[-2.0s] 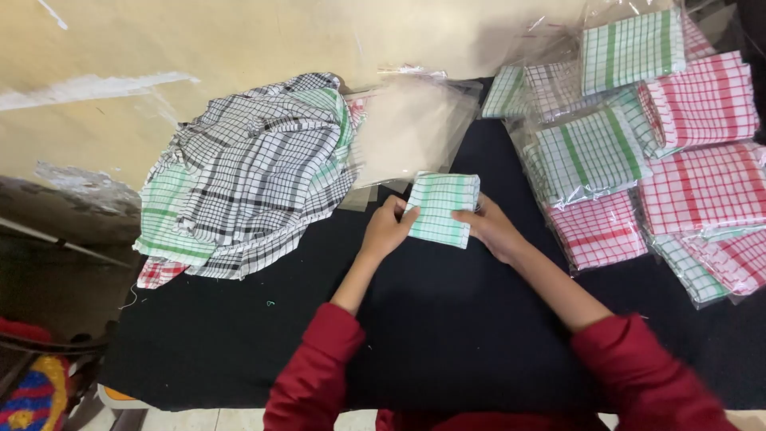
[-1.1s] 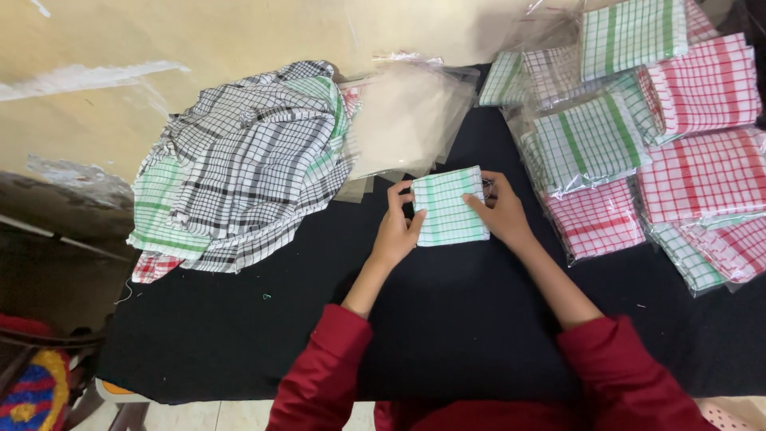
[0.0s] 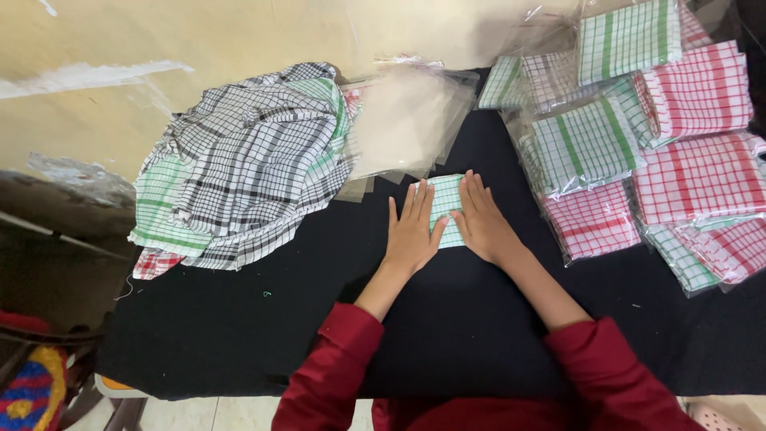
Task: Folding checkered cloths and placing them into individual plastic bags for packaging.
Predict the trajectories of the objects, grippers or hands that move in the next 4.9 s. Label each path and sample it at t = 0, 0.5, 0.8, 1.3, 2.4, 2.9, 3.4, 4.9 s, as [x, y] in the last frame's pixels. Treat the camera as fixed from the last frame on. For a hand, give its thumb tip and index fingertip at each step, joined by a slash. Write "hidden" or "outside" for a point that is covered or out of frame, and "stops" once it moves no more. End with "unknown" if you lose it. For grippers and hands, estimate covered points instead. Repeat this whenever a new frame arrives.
folded green checkered cloth: [446, 211] [446, 211] [446, 211] [446, 211] [446, 211] [446, 211] [446, 211] [484, 145]
clear plastic bag: hidden hidden hidden hidden [469, 173] [480, 234] [436, 232] [406, 252]
left hand: [447, 218]/[432, 188] [430, 187]/[423, 186] [393, 180]/[397, 157] [392, 167]/[393, 153] [450, 201]/[449, 197] [460, 230]/[447, 210] [402, 202]/[425, 191] [400, 213]/[411, 209]
right hand: [452, 213]/[462, 182] [466, 204]/[466, 178] [481, 191]/[485, 168] [485, 187]/[485, 170] [539, 157]/[501, 163] [490, 195]/[492, 189] [443, 191]/[416, 182] [491, 132]/[480, 122]

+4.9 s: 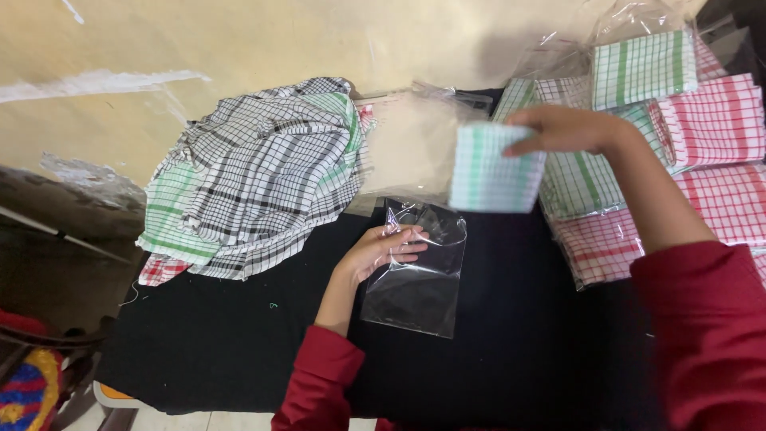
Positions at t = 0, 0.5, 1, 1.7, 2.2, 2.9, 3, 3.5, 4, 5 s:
folded green checkered cloth: [497, 168] [428, 178] [433, 181] [440, 205] [439, 208] [446, 199] [434, 201] [425, 209] [463, 228] [468, 260]
clear plastic bag: [415, 271] [429, 268] [438, 264] [431, 265] [424, 243] [446, 195] [435, 195] [428, 197] [460, 213] [466, 249]
left hand: [411, 231]/[421, 228] [417, 236]/[425, 232] [408, 225]/[423, 225] [406, 228]/[415, 208] [426, 221]/[423, 189] [458, 186]/[458, 149] [448, 176]/[449, 141] [424, 171]/[418, 126] [432, 207]/[407, 130] [469, 268]/[455, 228]
right hand: [505, 155]/[494, 145] [441, 165]/[436, 155] [444, 169]/[445, 159] [447, 192]/[434, 174] [450, 189]/[445, 174] [461, 182]/[466, 183] [460, 175]/[460, 179] [456, 177]/[467, 180] [475, 173]/[486, 175] [468, 250]/[472, 215]

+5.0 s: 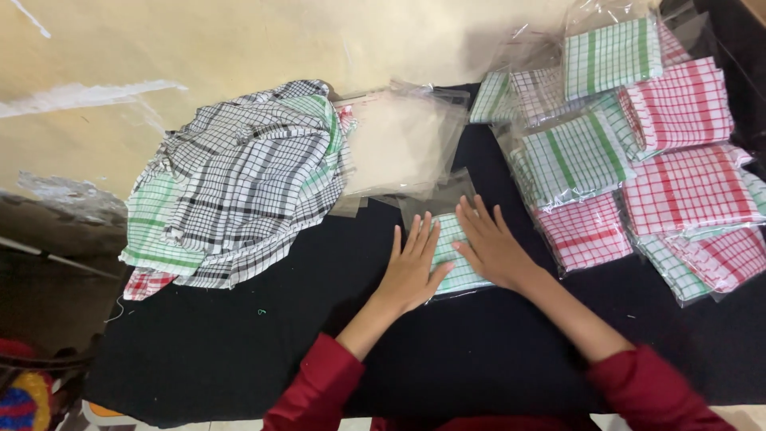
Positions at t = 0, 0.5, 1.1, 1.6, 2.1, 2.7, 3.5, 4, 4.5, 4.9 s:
folded green checkered cloth: [454, 254] [454, 254] [454, 255] [542, 160] [682, 66] [666, 82] stops
clear plastic bag: [451, 243] [451, 243] [453, 246] [540, 154] [681, 56] [662, 75] stops
black and white checkered cloth: [245, 192] [245, 192] [245, 192] [245, 192] [245, 192] [245, 192] [256, 193] [345, 238] [404, 275] [419, 256]
left hand: [454, 263]/[439, 224] [455, 268]/[440, 227] [430, 257]/[429, 217] [425, 246]/[408, 207] [430, 251]/[412, 209] [379, 220]/[372, 199] [289, 201]/[289, 205] [462, 268]/[458, 268] [495, 387]/[506, 360] [468, 312]/[479, 298]
right hand: [454, 245]/[456, 210] [450, 251]/[453, 213] [473, 242]/[481, 236] [561, 142]/[589, 88] [644, 83]/[677, 52] [620, 99]/[658, 71] [415, 202]/[415, 198] [388, 219]/[397, 204] [391, 199]/[385, 195] [435, 149]/[432, 147]

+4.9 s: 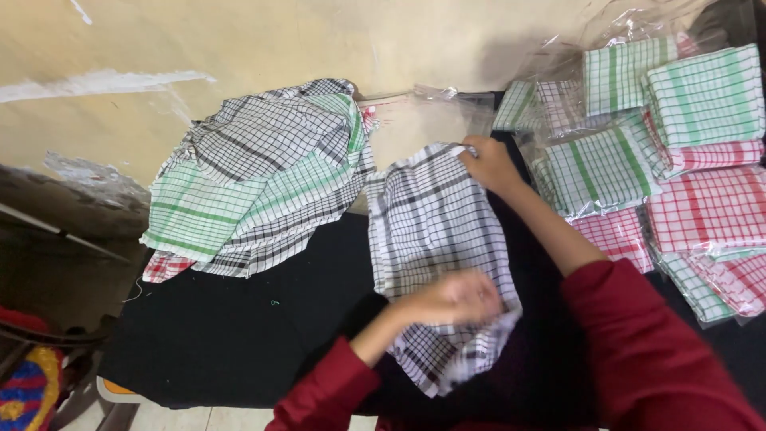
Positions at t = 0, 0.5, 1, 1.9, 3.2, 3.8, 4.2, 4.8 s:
black and white checkered cloth: [440, 257] [453, 275] [437, 244] [427, 240] [419, 271] stops
left hand: [488, 315]/[500, 302] [398, 194]/[385, 201] [318, 150]/[310, 137] [352, 256]/[346, 264] [275, 368]/[274, 363] [431, 339]/[414, 293] [302, 331]/[283, 298] [386, 279]/[380, 246]
right hand: [459, 153]/[457, 151] [485, 165]/[482, 162] [528, 134]/[528, 129] [512, 313]/[525, 305] [571, 383]/[578, 369] [444, 338]/[450, 292] [524, 325]/[538, 283] [465, 277]/[475, 237]

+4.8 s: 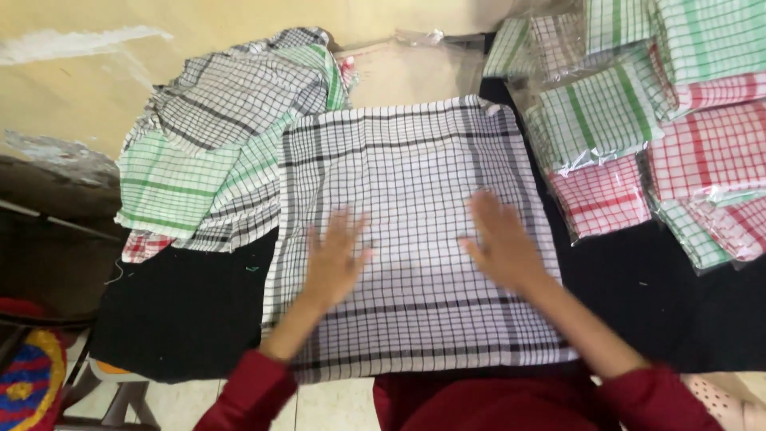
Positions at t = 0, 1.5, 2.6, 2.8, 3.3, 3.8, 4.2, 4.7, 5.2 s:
black and white checkered cloth: [410, 237] [410, 237] [414, 237] [410, 247] [419, 290] stops
left hand: [374, 247]/[367, 212] [375, 168]/[367, 142] [284, 140]/[280, 134] [270, 183]/[262, 184] [277, 351]/[284, 337] [277, 387]/[271, 384] [347, 300]/[345, 276] [425, 289]/[407, 243] [324, 277]/[295, 245]
right hand: [457, 240]/[467, 197] [415, 163]/[409, 135] [488, 107]/[486, 107] [542, 138]/[540, 141] [566, 340]/[548, 329] [583, 367]/[558, 355] [506, 293]/[494, 268] [428, 284]/[426, 243] [492, 253]/[508, 215]

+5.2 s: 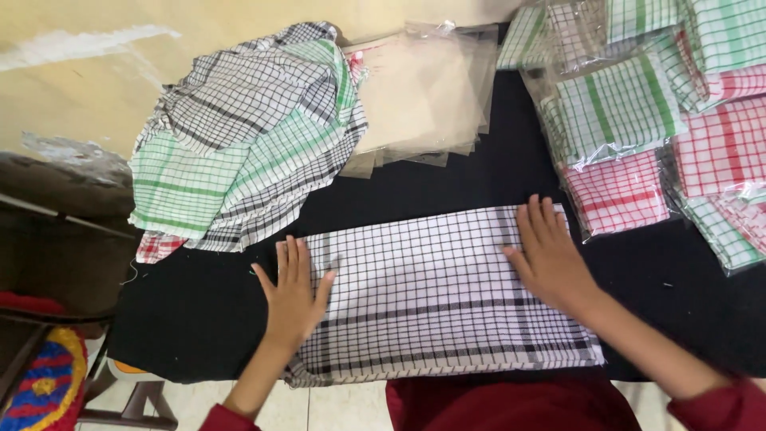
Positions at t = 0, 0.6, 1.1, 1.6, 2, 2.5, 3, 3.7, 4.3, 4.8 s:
black and white checkered cloth: [431, 293] [431, 293] [431, 293] [431, 294] [422, 261] [418, 275] [420, 280] stops
left hand: [332, 274]/[303, 242] [373, 312]/[346, 271] [323, 297]/[300, 273] [303, 254]/[309, 237] [273, 218]/[273, 211] [269, 301]/[268, 288] [270, 316]/[272, 308] [441, 287]/[428, 242] [331, 280]/[304, 247] [282, 283]/[264, 259]
right hand: [503, 250]/[520, 210] [459, 306]/[469, 257] [519, 279]/[532, 236] [524, 214]/[512, 200] [535, 183]/[534, 178] [586, 285]/[557, 269] [577, 315]/[556, 302] [438, 282]/[439, 240] [497, 267]/[510, 224] [547, 265]/[555, 224]

